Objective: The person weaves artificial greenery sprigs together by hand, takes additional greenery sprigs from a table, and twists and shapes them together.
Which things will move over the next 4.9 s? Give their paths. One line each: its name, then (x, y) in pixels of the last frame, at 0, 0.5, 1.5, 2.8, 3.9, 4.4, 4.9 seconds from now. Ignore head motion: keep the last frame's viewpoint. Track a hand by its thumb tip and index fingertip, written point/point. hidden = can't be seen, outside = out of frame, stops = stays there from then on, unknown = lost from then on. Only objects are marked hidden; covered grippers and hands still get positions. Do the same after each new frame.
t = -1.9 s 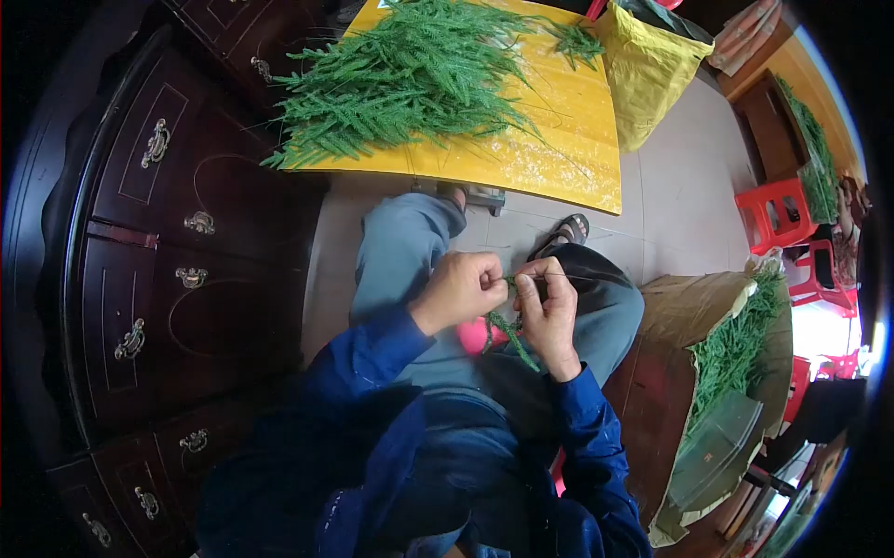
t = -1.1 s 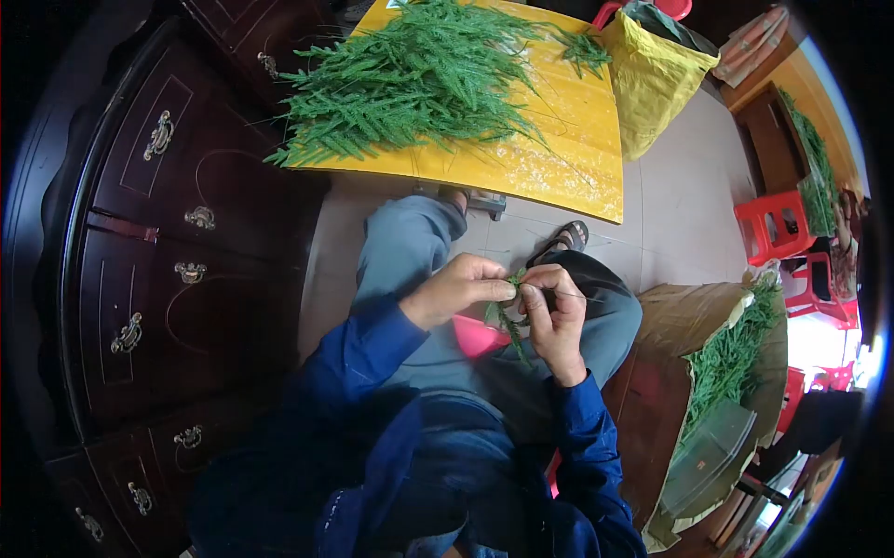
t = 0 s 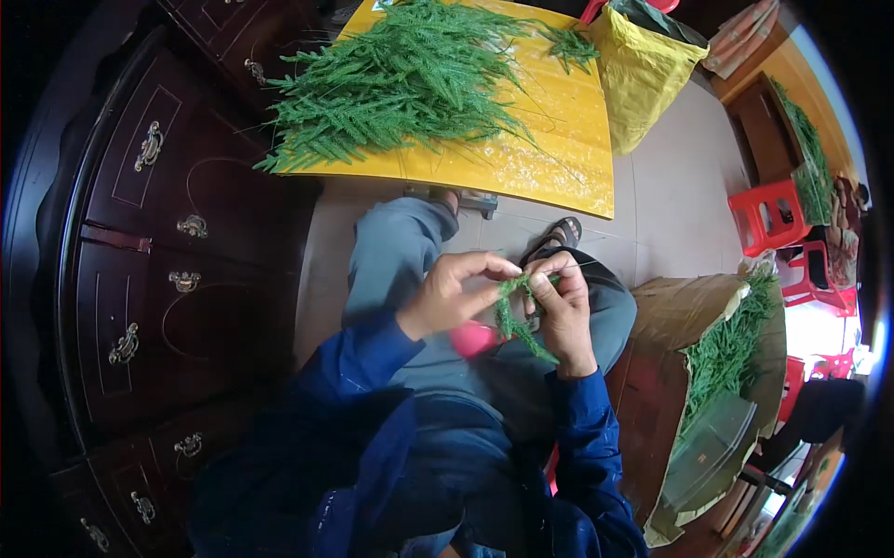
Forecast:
green artificial sprig: (514, 310) (508, 327) (508, 315) (504, 305) (507, 324) (510, 328) (506, 313)
left hand: (503, 288)/(511, 282) (510, 305)/(511, 318) (507, 286)/(511, 301) (500, 293)/(503, 284) (495, 296)/(511, 313) (507, 310)/(516, 316) (491, 284)/(498, 279)
right hand: (534, 276)/(540, 275) (525, 300)/(528, 299) (525, 288)/(529, 289) (523, 278)/(528, 277) (524, 292)/(528, 289) (521, 293)/(526, 289) (518, 274)/(523, 277)

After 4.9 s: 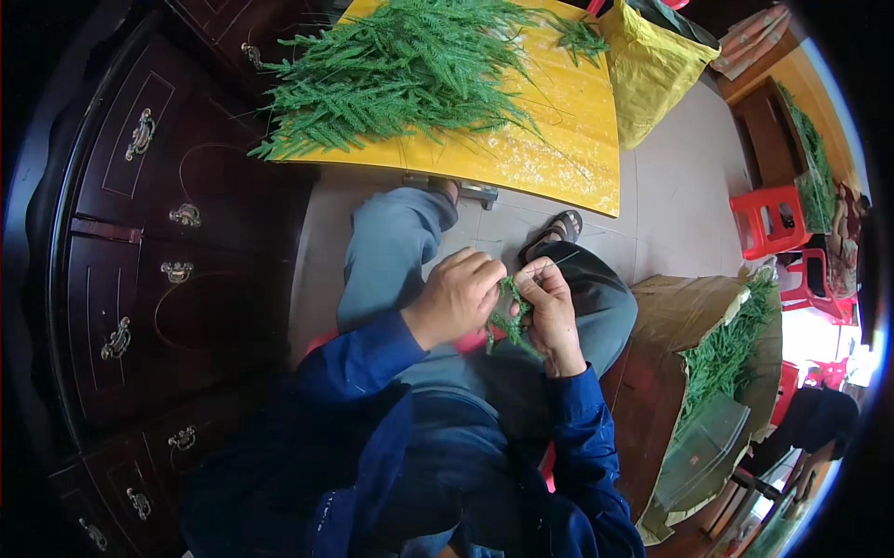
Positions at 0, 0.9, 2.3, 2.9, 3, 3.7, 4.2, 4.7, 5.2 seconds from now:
left hand: (492, 282)/(499, 277) (495, 282)/(496, 277) (497, 288)/(494, 279) (501, 296)/(492, 294) (500, 296)/(492, 294) (498, 287)/(495, 278) (490, 284)/(485, 281) (500, 281)/(497, 279) (498, 282)/(500, 284)
right hand: (521, 272)/(525, 275) (534, 270)/(533, 272) (519, 275)/(519, 279) (524, 273)/(520, 274) (523, 273)/(517, 274) (529, 272)/(523, 269) (511, 295)/(519, 269) (519, 287)/(524, 267) (522, 283)/(527, 262)

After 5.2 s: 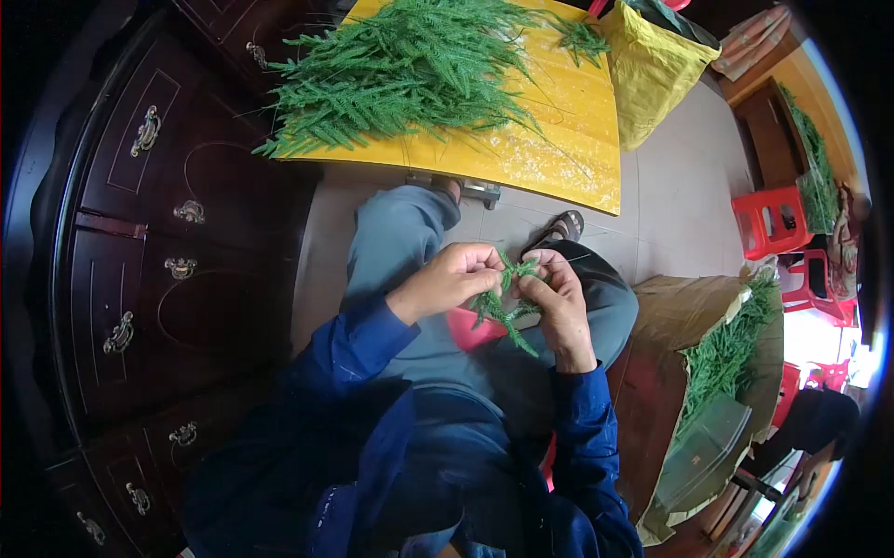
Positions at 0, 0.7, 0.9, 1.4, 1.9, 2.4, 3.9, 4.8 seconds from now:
green artificial sprig: (504, 296) (498, 296) (495, 296) (498, 301) (552, 197) (576, 43) stops
left hand: (500, 277)/(502, 279) (494, 275)/(500, 262) (492, 274)/(497, 263) (496, 281)/(502, 273) (555, 184)/(560, 181) outside outside (430, 7)/outside
right hand: (523, 279)/(528, 258) (521, 269)/(520, 273) (516, 276)/(514, 281) (521, 284)/(519, 286) (626, 254)/(601, 242) (603, 254)/(596, 247) (803, 358)/(790, 378) (553, 284)/(544, 287)

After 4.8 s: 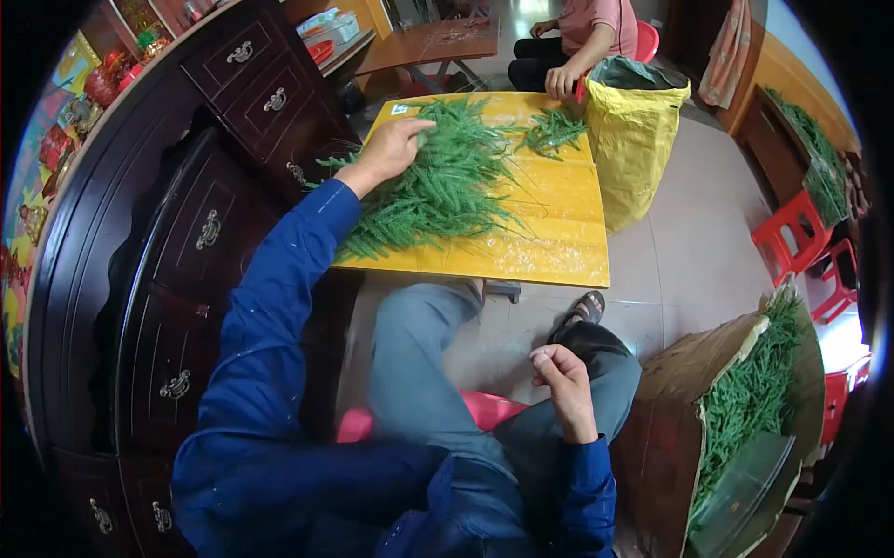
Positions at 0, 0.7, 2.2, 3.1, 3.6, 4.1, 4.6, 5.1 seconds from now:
green artificial sprig: hidden hidden (389, 141) (420, 184) (526, 223) (550, 351) (506, 342) (511, 318)
green artificial sprig: hidden (419, 97) (386, 109) (246, 115) (325, 77) hidden hidden hidden
left hand: (417, 137)/(430, 122) (398, 118)/(408, 103) (385, 136)/(400, 133) (244, 105)/(256, 96) (320, 88)/(325, 78) (456, 203)/(461, 182) (482, 313)/(491, 310) (439, 294)/(449, 287)
right hand: (538, 357)/(532, 361) (540, 366)/(532, 369) (492, 306)/(489, 297) (458, 170)/(452, 175) (540, 199)/(543, 194) (554, 346)/(559, 328) (537, 354)/(545, 335) (531, 351)/(522, 348)

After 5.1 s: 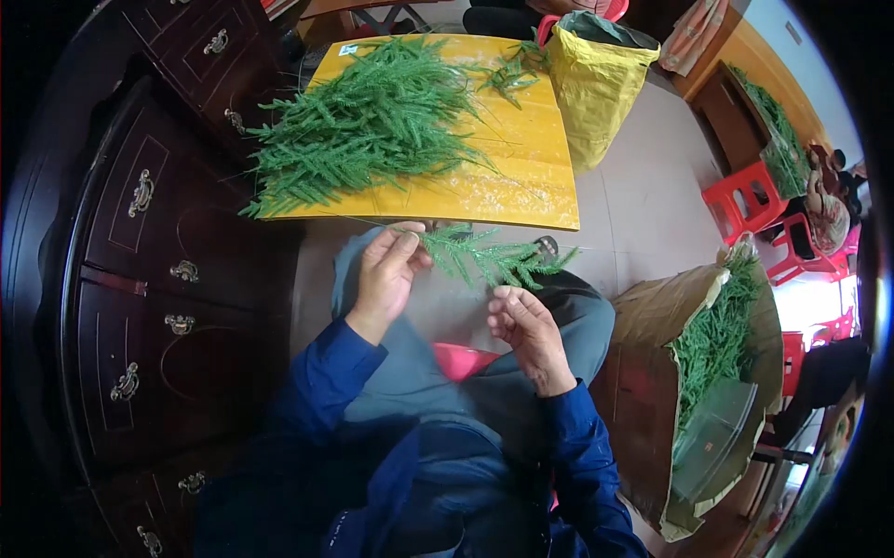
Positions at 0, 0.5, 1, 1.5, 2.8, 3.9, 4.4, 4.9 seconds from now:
green artificial sprig: (492, 259) (515, 274) (491, 308) (485, 309) (478, 327) (474, 334) stops
left hand: (410, 237)/(420, 229) (429, 250)/(438, 245) (431, 250)/(436, 248) (477, 303)/(480, 295) (479, 306)/(486, 300) (479, 315)/(483, 303) (479, 317)/(479, 308) (481, 314)/(476, 312)
right hand: (513, 296)/(501, 293) (559, 284)/(549, 271) (535, 299)/(520, 291) (496, 306)/(488, 311) (487, 315)/(484, 314) (484, 322)/(485, 320) (487, 313)/(483, 323) (493, 303)/(486, 316)

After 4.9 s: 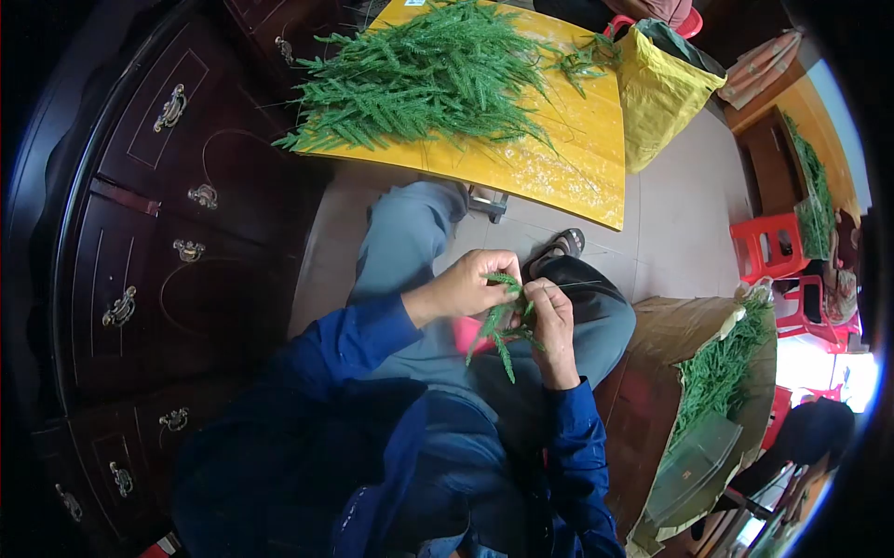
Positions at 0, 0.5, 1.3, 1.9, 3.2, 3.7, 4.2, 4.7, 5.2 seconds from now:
green artificial sprig: (504, 318) (509, 311) (512, 331) (510, 337) (510, 329) (514, 311) (522, 305) (518, 300) (517, 314)
right hand: (531, 285)/(522, 296) (535, 281)/(525, 296) (528, 303)/(526, 311) (522, 298)/(519, 309) (532, 300)/(538, 301) (526, 308)/(534, 307) (535, 301)/(542, 303) (531, 299)/(537, 301) (540, 286)/(534, 299)

